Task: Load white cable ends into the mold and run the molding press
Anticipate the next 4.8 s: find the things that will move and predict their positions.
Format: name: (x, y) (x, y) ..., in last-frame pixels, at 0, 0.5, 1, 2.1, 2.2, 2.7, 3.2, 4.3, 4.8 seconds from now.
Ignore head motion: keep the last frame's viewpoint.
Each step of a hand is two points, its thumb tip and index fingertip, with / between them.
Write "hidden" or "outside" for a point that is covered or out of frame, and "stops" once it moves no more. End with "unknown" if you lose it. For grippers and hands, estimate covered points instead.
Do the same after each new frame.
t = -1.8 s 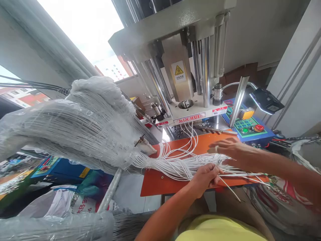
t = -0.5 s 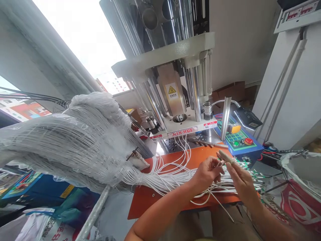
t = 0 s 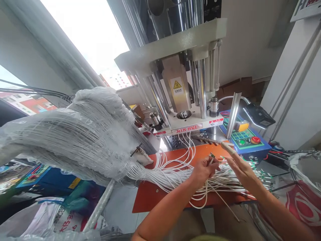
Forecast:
small bunch of white cables: (209, 171) (205, 170) (202, 169) (204, 167) (203, 166) (200, 164) (200, 161) (203, 162) (203, 163)
right hand: (227, 161)/(223, 146) (222, 144)/(218, 144) (215, 156)/(213, 156) (211, 156)/(210, 149) (210, 156)/(210, 150) (210, 156)/(209, 150) (210, 158)/(209, 150) (211, 158)/(211, 154) (211, 157)/(212, 154)

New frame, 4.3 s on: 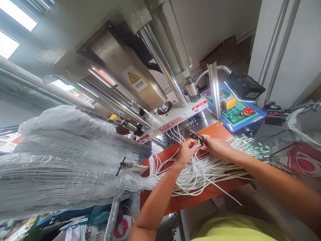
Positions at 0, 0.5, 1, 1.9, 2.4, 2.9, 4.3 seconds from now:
left hand: (201, 145)/(200, 145) (200, 144)/(200, 143) (200, 144)/(200, 143) (199, 143)/(198, 142) (191, 137)/(191, 138) (193, 141)/(192, 139) (195, 140)/(195, 140)

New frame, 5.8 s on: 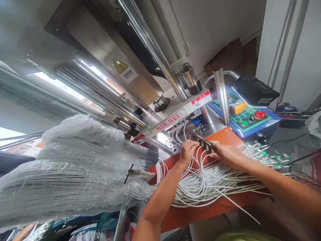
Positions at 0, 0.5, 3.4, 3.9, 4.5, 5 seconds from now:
slotted metal jig bar: (205, 142) (206, 142) (210, 150) stops
slotted metal jig bar: hidden hidden (182, 124) (184, 123) (187, 122) (208, 131)
small bunch of white cables: (200, 159) (201, 160) (207, 155) stops
small bunch of white cables: (180, 133) (180, 133) (167, 147) (163, 144) (137, 171) (80, 195)
left hand: (198, 145)/(200, 144) (198, 144)/(200, 144) (180, 137)/(181, 138) (176, 134)/(179, 135) (167, 155)/(173, 153) (115, 163)/(115, 166)
right hand: (212, 155)/(213, 149) (212, 155)/(213, 149) (186, 123)/(187, 122) unknown

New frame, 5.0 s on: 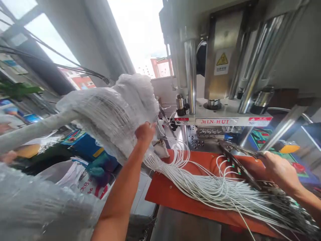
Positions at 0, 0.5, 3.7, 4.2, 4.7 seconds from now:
slotted metal jig bar: (241, 170) (242, 170) (214, 132) (217, 133) (221, 134)
slotted metal jig bar: (242, 150) (247, 157) hidden hidden hidden
small bunch of white cables: (225, 171) (223, 173) (206, 146) (206, 146) (206, 154)
left hand: (158, 125)/(153, 128) (228, 159)/(234, 151) (196, 135)/(204, 131) (206, 132)/(209, 128) (214, 133)/(217, 134)
right hand: (262, 159)/(264, 162) (260, 164)/(260, 165) (221, 133)/(216, 130) (227, 136)/(222, 136) unknown

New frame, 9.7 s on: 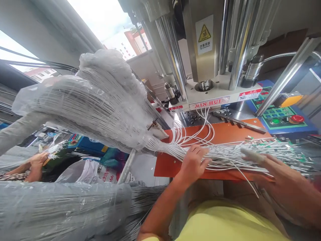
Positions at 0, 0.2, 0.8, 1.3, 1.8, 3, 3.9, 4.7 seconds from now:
slotted metal jig bar: (238, 123) (238, 123) (238, 123) (238, 123) (238, 123) (238, 123) (230, 120) (229, 125)
small bunch of white cables: hidden hidden (219, 144) (221, 144) (217, 150) (240, 151) (218, 142) (221, 144)
left hand: (211, 162)/(213, 152) (221, 164)/(221, 145) (216, 143)/(214, 149) (214, 143)/(212, 151) (211, 151)/(210, 159) (255, 144)/(249, 147) (228, 127)/(229, 128) (232, 134)/(227, 135)
right hand: (254, 174)/(246, 153) (228, 159)/(224, 137) (229, 145)/(224, 132) (240, 143)/(231, 133) unknown

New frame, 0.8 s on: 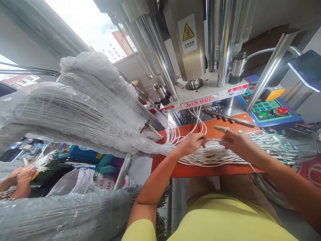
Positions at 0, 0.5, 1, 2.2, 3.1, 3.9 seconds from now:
slotted metal jig bar: (230, 118) (230, 118) (230, 118) (230, 118) (221, 116) (221, 121)
small bunch of white cables: (211, 141) (212, 141) (209, 147) (230, 146) (210, 139) (214, 141)
left hand: (208, 140)/(207, 146) (206, 140)/(204, 148) (203, 149)/(203, 156) (244, 138)/(239, 141) (219, 123)/(220, 125) (223, 130)/(219, 131)
right hand: (221, 141)/(215, 128) (230, 139)/(222, 129) unknown

